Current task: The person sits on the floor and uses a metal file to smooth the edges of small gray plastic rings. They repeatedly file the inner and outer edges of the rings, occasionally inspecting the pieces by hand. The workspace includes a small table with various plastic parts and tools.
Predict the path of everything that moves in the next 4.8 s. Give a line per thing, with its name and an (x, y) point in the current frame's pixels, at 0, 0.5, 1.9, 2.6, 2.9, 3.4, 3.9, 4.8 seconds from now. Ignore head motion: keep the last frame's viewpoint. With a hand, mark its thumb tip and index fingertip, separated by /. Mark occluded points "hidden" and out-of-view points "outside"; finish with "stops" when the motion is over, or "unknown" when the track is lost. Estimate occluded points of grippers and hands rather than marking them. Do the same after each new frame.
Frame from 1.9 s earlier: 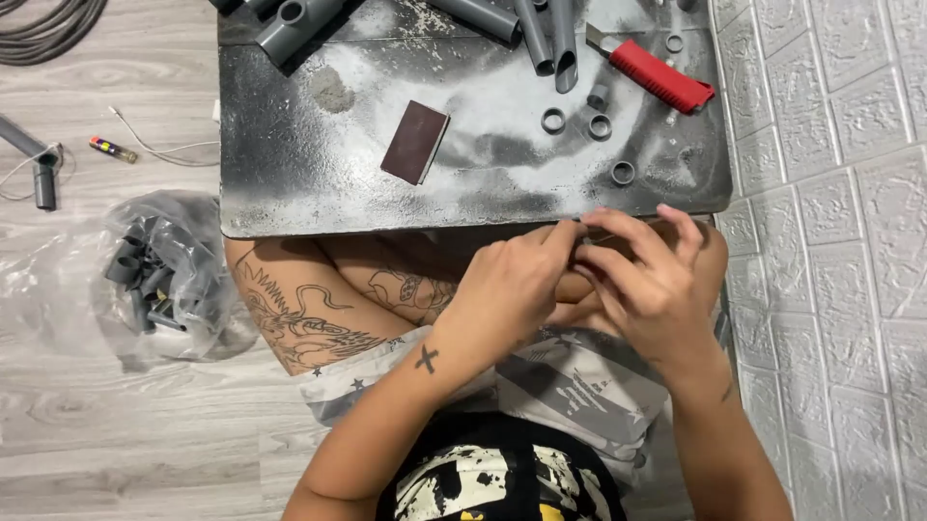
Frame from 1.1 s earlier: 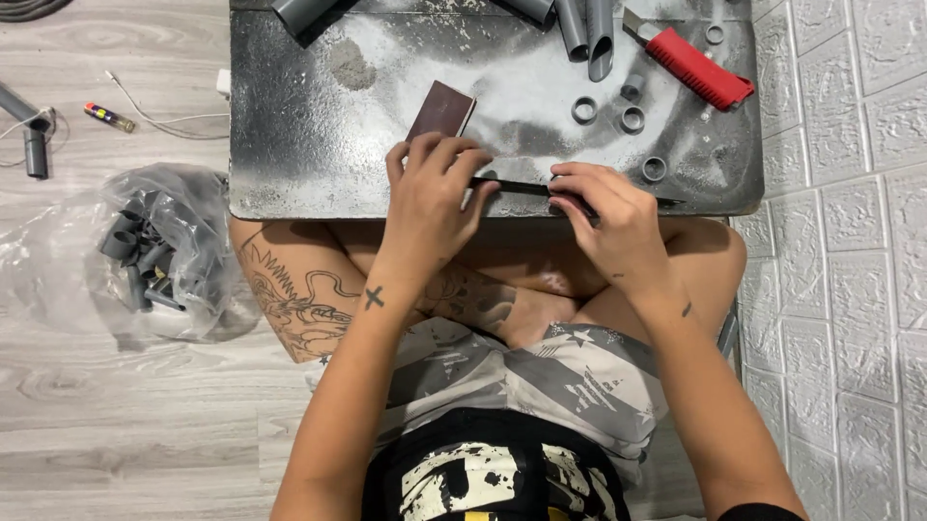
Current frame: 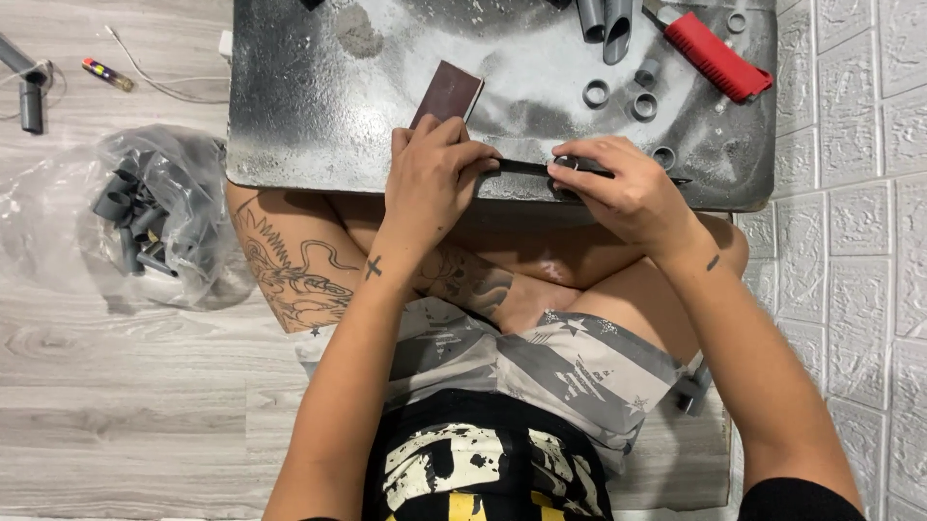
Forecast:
long metal file with black handle: (542, 169) (543, 169) (534, 169) (572, 167) (567, 170) (610, 210) (576, 156) (916, 47)
small gray plastic ring: (563, 168) (561, 170) (554, 169) (678, 205) (690, 244) (638, 326) (456, 172) (422, 222)
left hand: (498, 159)/(492, 162) (499, 159)/(494, 162) (488, 153)/(487, 153) (492, 159)/(493, 153) (458, 145)/(488, 133) (601, 367)/(618, 312) (455, 188)/(461, 135) (476, 257)/(458, 236)
right hand: (557, 175)/(548, 170) (559, 173)/(553, 147) (550, 166)/(548, 142) (667, 226)/(681, 171) (678, 273)/(712, 194) (607, 355)/(662, 297) (468, 178)/(465, 150) outside

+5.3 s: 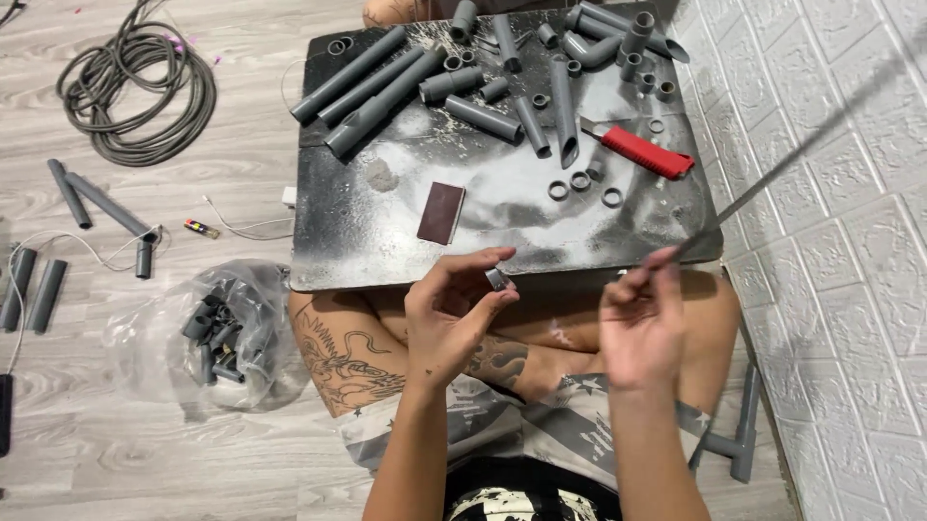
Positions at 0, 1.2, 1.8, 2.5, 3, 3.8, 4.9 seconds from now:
long metal file with black handle: (760, 185) (527, 262) (506, 274) (508, 262) (502, 260) (504, 256) (518, 228)
small gray plastic ring: (495, 279) (516, 266) (490, 256) (496, 266) (490, 260) (478, 258) (505, 275)
left hand: (509, 290)/(498, 266) (508, 266)/(512, 251) (483, 255)/(485, 241) (521, 299)/(495, 254) (487, 259)/(489, 247) (470, 253)/(468, 236) (495, 278)/(508, 254)
right hand: (665, 266)/(667, 250) (523, 344)/(506, 342) (506, 352)/(495, 356) (509, 335)/(493, 325) (500, 326)/(485, 320) (502, 324)/(485, 318) (527, 352)/(515, 339)

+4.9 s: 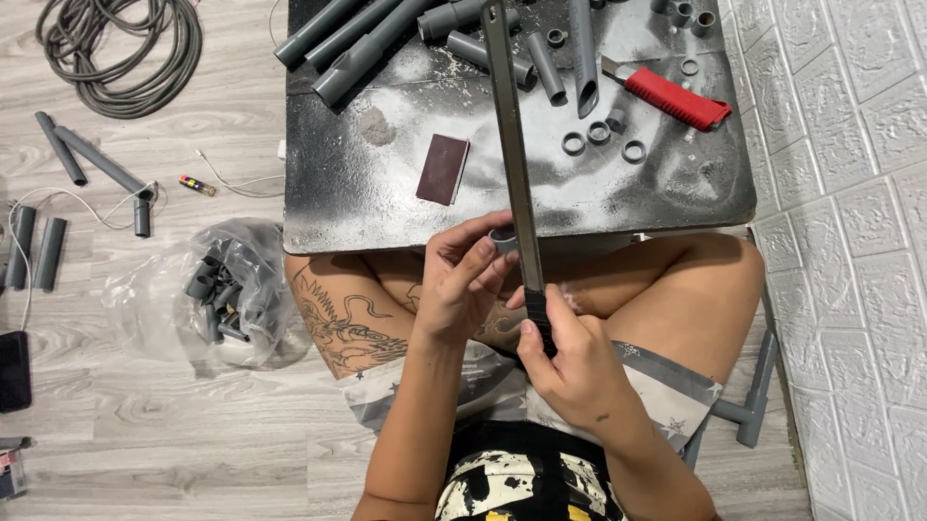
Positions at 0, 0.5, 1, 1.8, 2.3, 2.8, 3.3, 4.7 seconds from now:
long metal file with black handle: (519, 188) (507, 195) (505, 202) (519, 168) (529, 174) (544, 161) (506, 190) (460, 214)
small gray plastic ring: (504, 240) (495, 224) (492, 220) (505, 227) (512, 227) (522, 233) (491, 215) (445, 201)
left hand: (493, 243)/(508, 217) (490, 234)/(499, 196) (488, 225)/(496, 200) (503, 236)/(505, 210) (509, 234)/(515, 210) (527, 238)/(533, 212) (484, 221)/(490, 207) (431, 203)/(441, 190)
right hand: (526, 324)/(514, 310) (516, 327)/(518, 320) (520, 318)/(499, 312) (519, 296)/(512, 286) (516, 295)/(517, 275) (527, 291)/(531, 257) (503, 305)/(517, 273) (485, 325)/(494, 290)

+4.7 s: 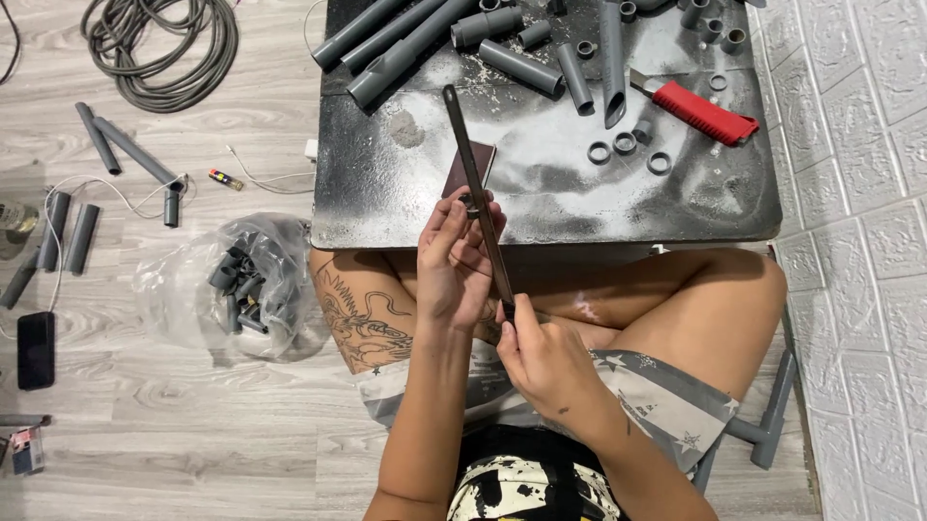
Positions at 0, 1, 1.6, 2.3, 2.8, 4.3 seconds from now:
long metal file with black handle: (484, 217) (502, 208) (503, 208) (506, 209) (508, 211) (525, 190)
small gray plastic ring: (471, 204) (492, 209) (491, 187) (492, 196) (496, 199) (524, 217)
left hand: (457, 205)/(467, 193) (484, 207)/(490, 188) (490, 192)/(507, 189) (492, 199)/(504, 194) (491, 201)/(506, 194) (520, 216)/(534, 209)
right hand: (504, 327)/(513, 294) (508, 314)/(515, 284) (507, 307)/(518, 273) (511, 307)/(522, 272) (511, 307)/(516, 289) (524, 288)/(531, 273)

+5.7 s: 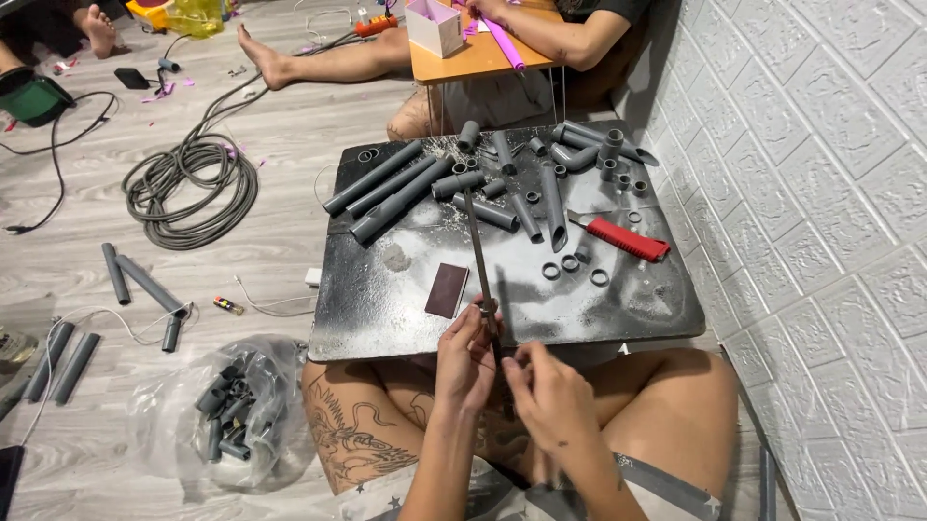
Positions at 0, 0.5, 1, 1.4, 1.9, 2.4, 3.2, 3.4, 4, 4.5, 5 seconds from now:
long metal file with black handle: (482, 289) (468, 296) (478, 279) (491, 241) (501, 262) (497, 265) (506, 312) (510, 296) (509, 286) (508, 280) (507, 277)
small gray plastic ring: (487, 307) (464, 296) (471, 272) (491, 258) (506, 293) (504, 294) (501, 298) (507, 297) stops
left hand: (480, 312)/(483, 299) (457, 301)/(460, 287) (467, 273)/(468, 262) (489, 257)/(490, 245) (502, 285)/(508, 276) (498, 291)/(513, 278) (492, 296)/(511, 284) (501, 293)/(522, 282) (502, 297)/(522, 288) stops

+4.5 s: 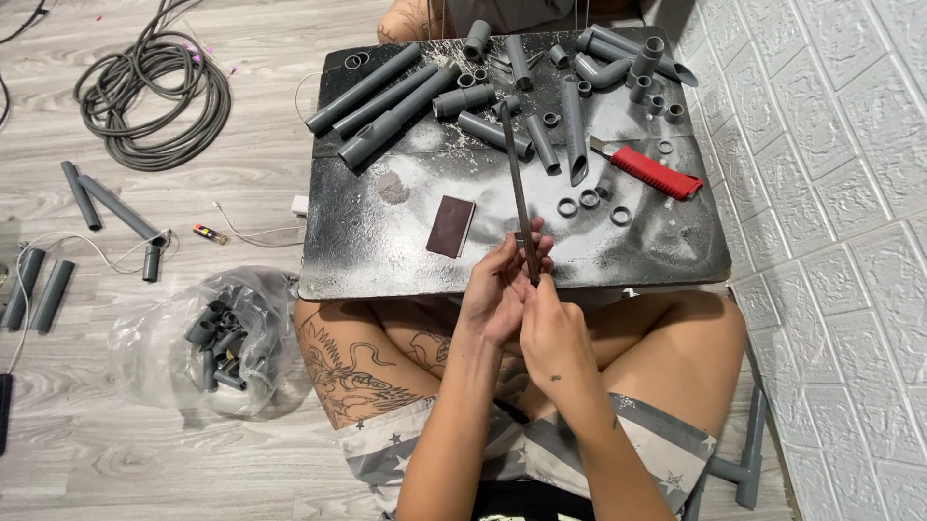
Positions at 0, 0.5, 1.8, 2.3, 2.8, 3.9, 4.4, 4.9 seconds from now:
long metal file with black handle: (523, 217) (523, 215) (536, 209) (536, 205) (528, 210) (516, 244) (525, 223) (541, 209)
small gray plastic ring: (523, 237) (523, 242) (533, 241) (532, 242) (532, 242) (509, 233) (524, 237) (542, 242)
left hand: (514, 235)/(542, 225) (511, 234)/(546, 225) (524, 239)/(554, 224) (521, 239)/(556, 225) (520, 237)/(555, 225) (499, 233)/(525, 213) (515, 234)/(543, 221) (533, 238)/(560, 225)
right hand: (535, 295)/(535, 288) (536, 293)/(524, 298) (546, 297)/(551, 288) (543, 299)/(550, 289) (542, 301)/(547, 302) (535, 312)/(527, 322) (541, 306)/(539, 308) (552, 292)/(556, 286)

